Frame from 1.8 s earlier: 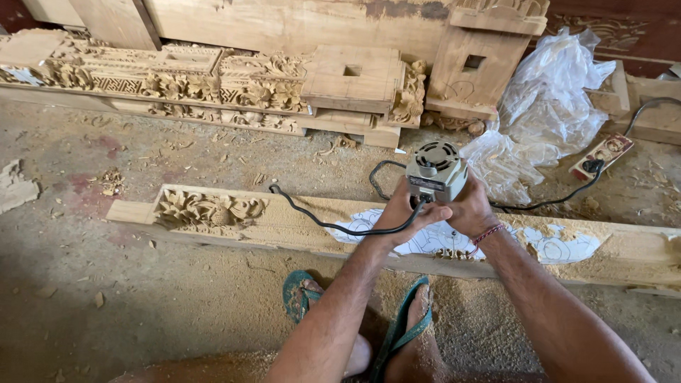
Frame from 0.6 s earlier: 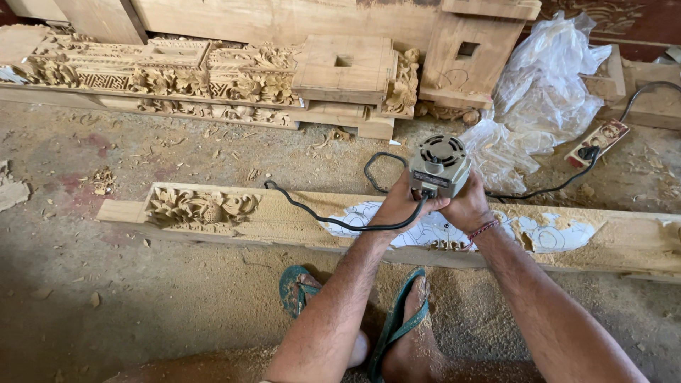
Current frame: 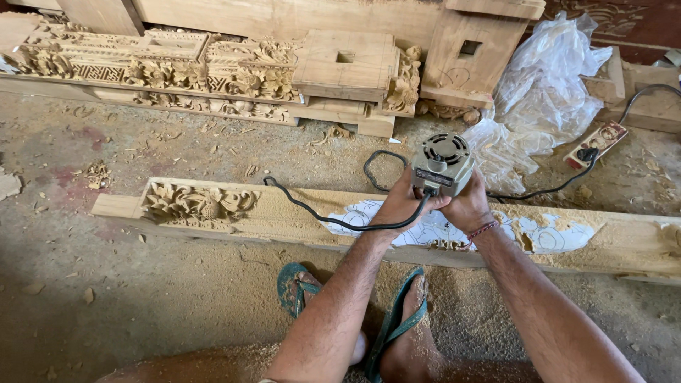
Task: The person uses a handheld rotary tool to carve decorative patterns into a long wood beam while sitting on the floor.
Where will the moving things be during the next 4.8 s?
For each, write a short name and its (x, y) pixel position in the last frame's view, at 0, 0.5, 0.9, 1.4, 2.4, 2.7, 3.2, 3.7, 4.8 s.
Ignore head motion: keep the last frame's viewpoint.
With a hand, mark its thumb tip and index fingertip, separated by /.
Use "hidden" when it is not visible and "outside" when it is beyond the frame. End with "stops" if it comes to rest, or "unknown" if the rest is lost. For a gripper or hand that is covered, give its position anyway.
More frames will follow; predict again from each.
grey handheld rotary tool with black cord: (444, 166) (444, 168) (447, 167) (447, 168) (468, 174) (467, 176) (461, 172) (423, 158) (456, 147)
left hand: (454, 196)/(438, 161) (452, 198)/(436, 161) (453, 197)/(437, 156) (451, 198)/(434, 153) (471, 209)/(449, 159) (470, 209)/(450, 158) (464, 206)/(445, 157) (439, 193)/(423, 156) (422, 220)/(401, 185)
right hand: (424, 190)/(427, 160) (422, 192)/(429, 165) (426, 190)/(431, 167) (432, 189)/(433, 166) (443, 190)/(453, 170) (443, 188)/(454, 171) (436, 190)/(441, 169) (399, 193)/(417, 156) (431, 177)/(466, 131)

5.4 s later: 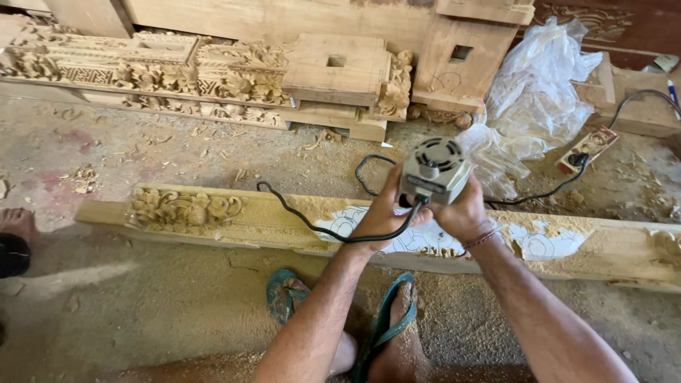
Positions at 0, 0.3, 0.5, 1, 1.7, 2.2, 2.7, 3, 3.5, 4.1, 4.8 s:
grey handheld rotary tool with black cord: (434, 172) (407, 181) (408, 176) (410, 176) (416, 178) (429, 181) (438, 178) (432, 180) (430, 182) (432, 179) (443, 185)
left hand: (429, 208)/(411, 161) (430, 216)/(421, 190) (427, 211)/(417, 185) (427, 207)/(410, 173) (430, 210)/(414, 172) (441, 215)/(422, 177) (451, 214)/(431, 172) (441, 213)/(428, 174) (437, 214)/(427, 174) (435, 215)/(426, 174) (442, 220)/(433, 176)
right hand: (406, 198)/(435, 161) (391, 207)/(407, 171) (393, 205)/(406, 170) (395, 201)/(405, 167) (398, 201)/(405, 170) (397, 208)/(408, 177) (425, 180)/(420, 166) (440, 168)/(422, 165) (436, 173)/(418, 168) (444, 166)/(423, 167) (438, 176)/(422, 172)

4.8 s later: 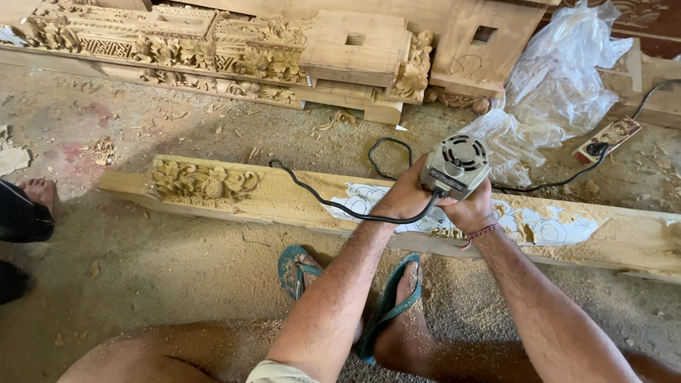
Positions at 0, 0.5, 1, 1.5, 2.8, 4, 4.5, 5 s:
left hand: (454, 202)/(447, 159) (457, 205)/(450, 163) (456, 206)/(450, 166) (459, 206)/(454, 163) (452, 204)/(449, 162) (462, 210)/(461, 165) (458, 201)/(454, 154) (450, 199)/(445, 156)
right hand: (453, 158)/(437, 154) (449, 163)/(439, 152) (435, 176)/(438, 157) (446, 166)/(432, 158) (480, 165)/(457, 158) (455, 173)/(452, 159) (459, 162)/(447, 150) (471, 154)/(454, 142)

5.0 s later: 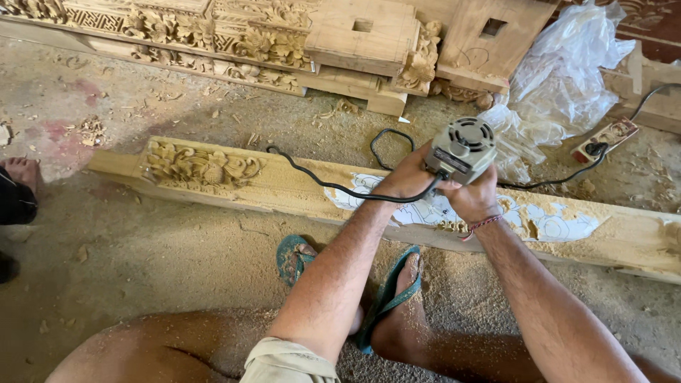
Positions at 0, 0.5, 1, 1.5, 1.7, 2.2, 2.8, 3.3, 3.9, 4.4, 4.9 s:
grey handheld rotary tool with black cord: (463, 150) (469, 157) (471, 159) (468, 157) (468, 156) (470, 164) (476, 163) (472, 155) (465, 155) (473, 157) (479, 163)
left hand: (460, 192)/(455, 148) (464, 191)/(463, 150) (465, 192)/(463, 151) (465, 192)/(461, 150) (464, 193)/(460, 147) (462, 197)/(461, 151) (470, 194)/(467, 148) (468, 192)/(463, 147) (461, 189)/(458, 144) (466, 196)/(461, 145) (474, 198)/(468, 149)
right hand: (481, 147)/(463, 134) (479, 154)/(460, 139) (486, 159)/(461, 144) (485, 152)/(459, 141) (484, 152)/(459, 142) (485, 158)/(460, 151) (444, 157)/(452, 148) (434, 162)/(446, 147) (422, 171)/(438, 151) (419, 182)/(436, 155) (415, 192)/(434, 159)

